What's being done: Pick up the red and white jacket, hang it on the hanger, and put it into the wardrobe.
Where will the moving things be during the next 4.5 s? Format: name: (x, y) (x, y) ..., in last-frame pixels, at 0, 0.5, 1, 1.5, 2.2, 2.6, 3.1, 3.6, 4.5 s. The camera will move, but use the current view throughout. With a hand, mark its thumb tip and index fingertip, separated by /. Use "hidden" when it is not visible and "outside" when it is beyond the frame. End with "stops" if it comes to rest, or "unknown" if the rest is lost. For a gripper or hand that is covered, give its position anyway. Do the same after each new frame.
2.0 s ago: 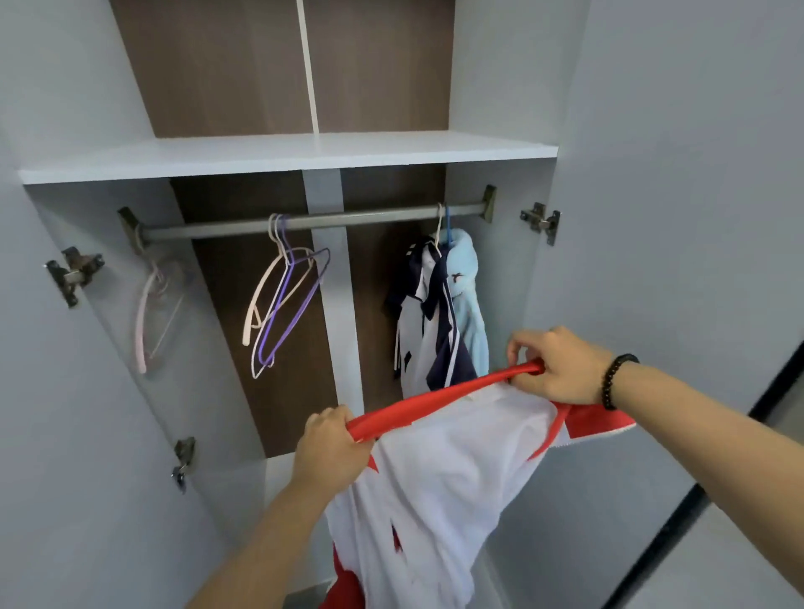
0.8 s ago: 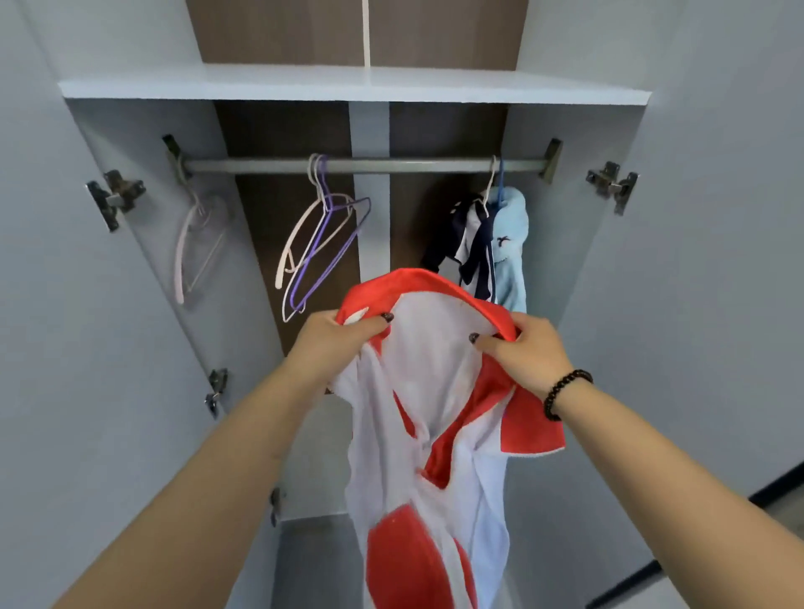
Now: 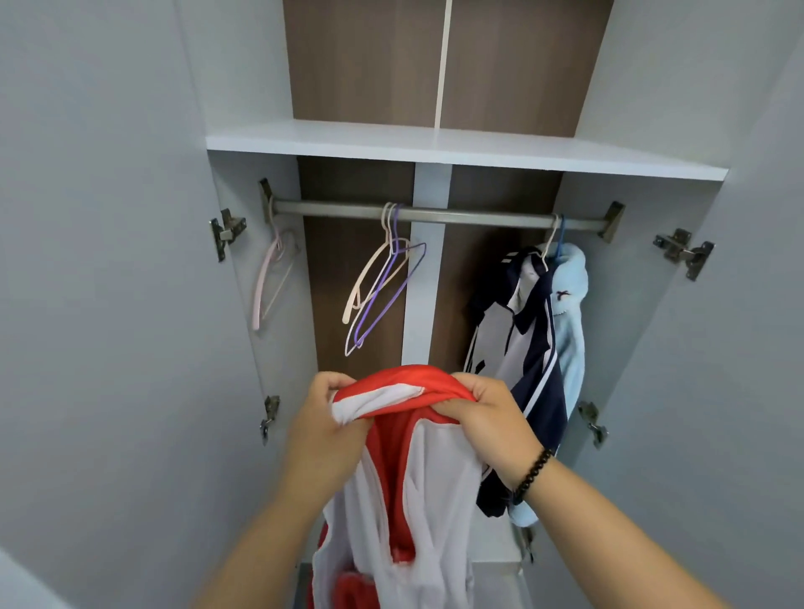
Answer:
red and white jacket: (400, 483) (355, 467) (364, 374) (351, 335) (389, 332) (423, 348) (423, 382) (349, 458) (484, 465)
purple hanger: (389, 279) (389, 279) (389, 279) (395, 266) (451, 280) (488, 315) (509, 357) (473, 432) (548, 429)
left hand: (374, 404)/(360, 386) (365, 381)/(371, 370) (370, 325)/(369, 311) (345, 306)/(353, 295) (383, 304)/(386, 292) (413, 306)/(410, 299) (399, 321)/(389, 317) (347, 353)/(337, 355) (488, 396)/(487, 389)
right hand: (432, 406)/(431, 410) (382, 417)/(391, 414) (407, 339)/(404, 344) (376, 270)/(378, 273) (444, 280)/(434, 267) (467, 289)/(479, 302) (505, 339)/(493, 338) (461, 408)/(462, 420) (513, 397)/(523, 400)

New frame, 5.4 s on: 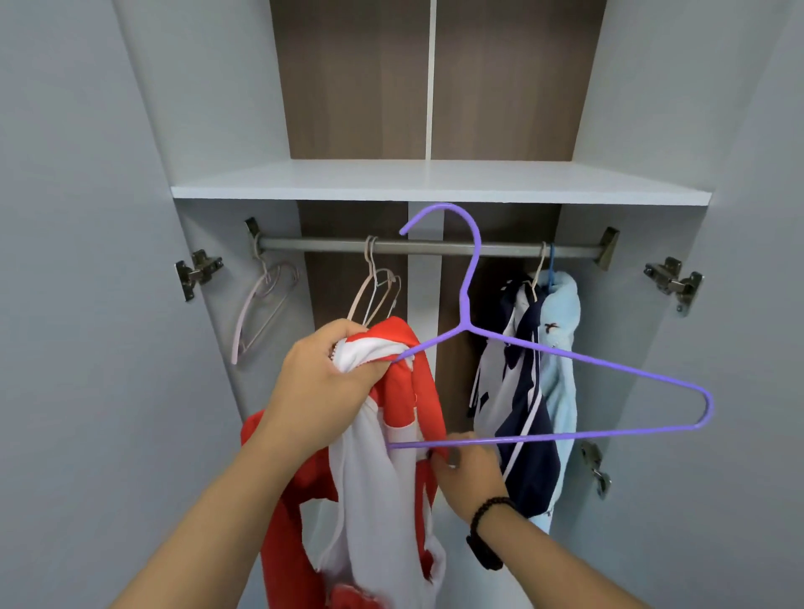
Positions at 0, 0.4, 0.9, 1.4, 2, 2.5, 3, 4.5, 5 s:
red and white jacket: (364, 477) (356, 493) (394, 494) (416, 489) (429, 486) (452, 491) (438, 474) (498, 406) (508, 377)
purple hanger: (484, 370) (401, 429) (382, 404) (423, 427) (426, 425) (452, 438) (443, 434) (515, 348) (519, 327)
left hand: (387, 354)/(378, 339) (306, 394)/(318, 378) (301, 395)/(305, 381) (367, 414)/(352, 406) (379, 433)/(370, 414) (420, 445)/(399, 431) (401, 432)/(384, 414) (461, 409)/(470, 386) (478, 365)/(481, 368)
right hand: (433, 453)/(433, 455) (497, 465)/(507, 457) (569, 449)/(574, 462) (548, 398)/(557, 424) (516, 387)/(522, 401) (485, 390)/(485, 397) (494, 436)/(513, 451) (533, 350)/(544, 366) (533, 320)/(542, 336)

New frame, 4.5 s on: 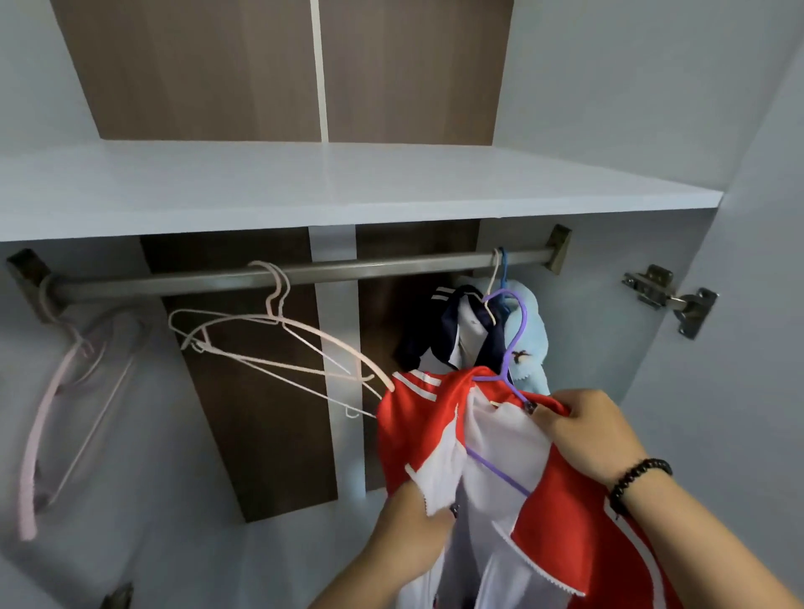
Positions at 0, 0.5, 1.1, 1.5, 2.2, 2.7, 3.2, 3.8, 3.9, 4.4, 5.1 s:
red and white jacket: (502, 496) (491, 434) (442, 411) (431, 426) (422, 482) (392, 528) (420, 555) outside outside outside outside
purple hanger: (502, 402) (487, 358) (433, 333) stops
left hand: (448, 504)/(449, 461) (444, 418)/(446, 418) (379, 401)/(394, 402) (393, 427)/(379, 406) (354, 551)/(359, 565) outside outside outside outside unknown
right hand: (534, 407)/(559, 434) (510, 355)/(526, 375) (441, 326)/(460, 328) (474, 375)/(467, 328) (524, 473)/(521, 474) outside outside outside outside unknown

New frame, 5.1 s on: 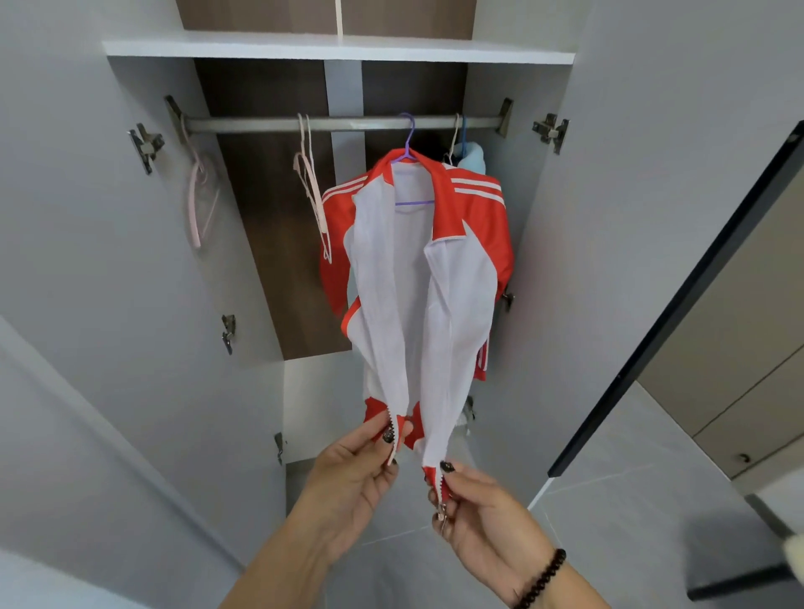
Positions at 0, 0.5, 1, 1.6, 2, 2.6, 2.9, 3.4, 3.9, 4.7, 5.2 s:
red and white jacket: (417, 295) (396, 282) (379, 278) (371, 290) (376, 285) (382, 274) (382, 276) (367, 279) (355, 277) (324, 268) (345, 254)
left hand: (394, 445)/(399, 417) (379, 416)/(378, 385) (363, 427)/(366, 371) (359, 426)/(358, 375) (373, 423)/(367, 379) (389, 429)/(381, 406) (358, 431)/(359, 410) (341, 419)/(338, 403) (286, 413)/(280, 399) (292, 374)/(289, 381) (282, 356)/(283, 360)
right hand: (432, 481)/(417, 468) (421, 469)/(432, 441) (386, 463)/(409, 440) (371, 483)/(397, 459) (379, 469)/(406, 448) (396, 445)/(400, 429) (363, 441)/(359, 426) (374, 398)/(389, 388) (380, 360)/(380, 350) (341, 340)/(341, 329) (376, 279)/(369, 266)

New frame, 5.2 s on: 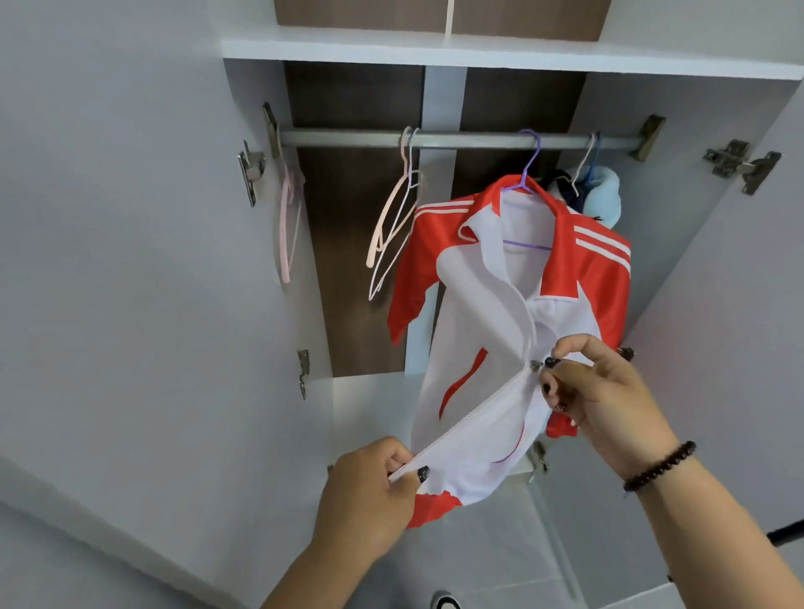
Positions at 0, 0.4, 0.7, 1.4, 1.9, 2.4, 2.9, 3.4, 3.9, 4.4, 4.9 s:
red and white jacket: (509, 333) (532, 317) (536, 311) (537, 298) (524, 290) (529, 275) (518, 285) (520, 282) (520, 284) (519, 282) (530, 285)
purple hanger: (523, 208) (523, 208) (523, 208) (523, 208) (523, 208) (523, 208) (523, 208) (523, 208) (518, 186) (522, 191) (527, 191)
left hand: (414, 460)/(417, 468) (525, 381)/(515, 392) (509, 370)/(498, 382) (527, 330)/(515, 340) (491, 322)/(480, 327) (524, 274)/(521, 271) (497, 297)/(489, 297) (509, 226)/(518, 226) (518, 206)/(517, 208) (530, 201)/(536, 194) (538, 208)/(548, 200)
right hand: (551, 371)/(556, 361) (535, 349)/(541, 346) (575, 315)/(586, 301) (551, 298)/(553, 285) (551, 254)/(550, 243) (536, 258)/(534, 249) (527, 254)/(526, 243) (543, 259)/(539, 249) (562, 248)/(562, 248) (588, 245)/(583, 248) (576, 219)/(582, 218)

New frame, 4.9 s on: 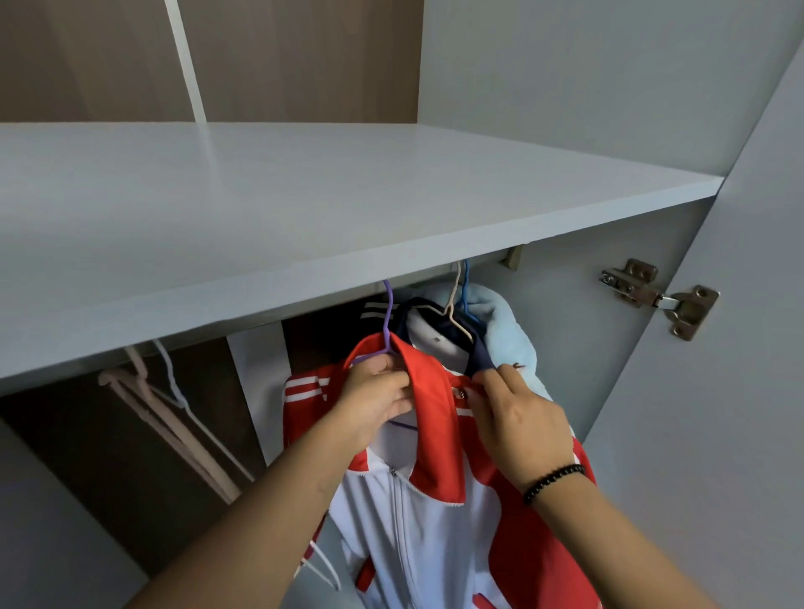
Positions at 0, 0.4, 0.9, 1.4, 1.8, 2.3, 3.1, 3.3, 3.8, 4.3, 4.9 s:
red and white jacket: (433, 490) (430, 482) (421, 470) (420, 469) (404, 468) (437, 472) (439, 475) (434, 487) stops
purple hanger: (389, 367) (388, 371) (391, 361) (400, 354) (398, 353) (459, 340) (451, 339) stops
left hand: (412, 379)/(424, 367) (356, 389)/(330, 394) (339, 338)/(336, 338) (387, 334)/(393, 347) (384, 336)/(388, 335) (440, 340)/(444, 309) (413, 455)/(409, 419) (437, 522)/(426, 471) outside outside unknown
right hand: (476, 399)/(484, 399) (475, 381)/(490, 401) (493, 385)/(499, 409) (498, 445)/(510, 463) (422, 414)/(424, 367) (485, 381)/(483, 366) (512, 465)/(511, 419) (539, 542)/(531, 477) outside outside unknown

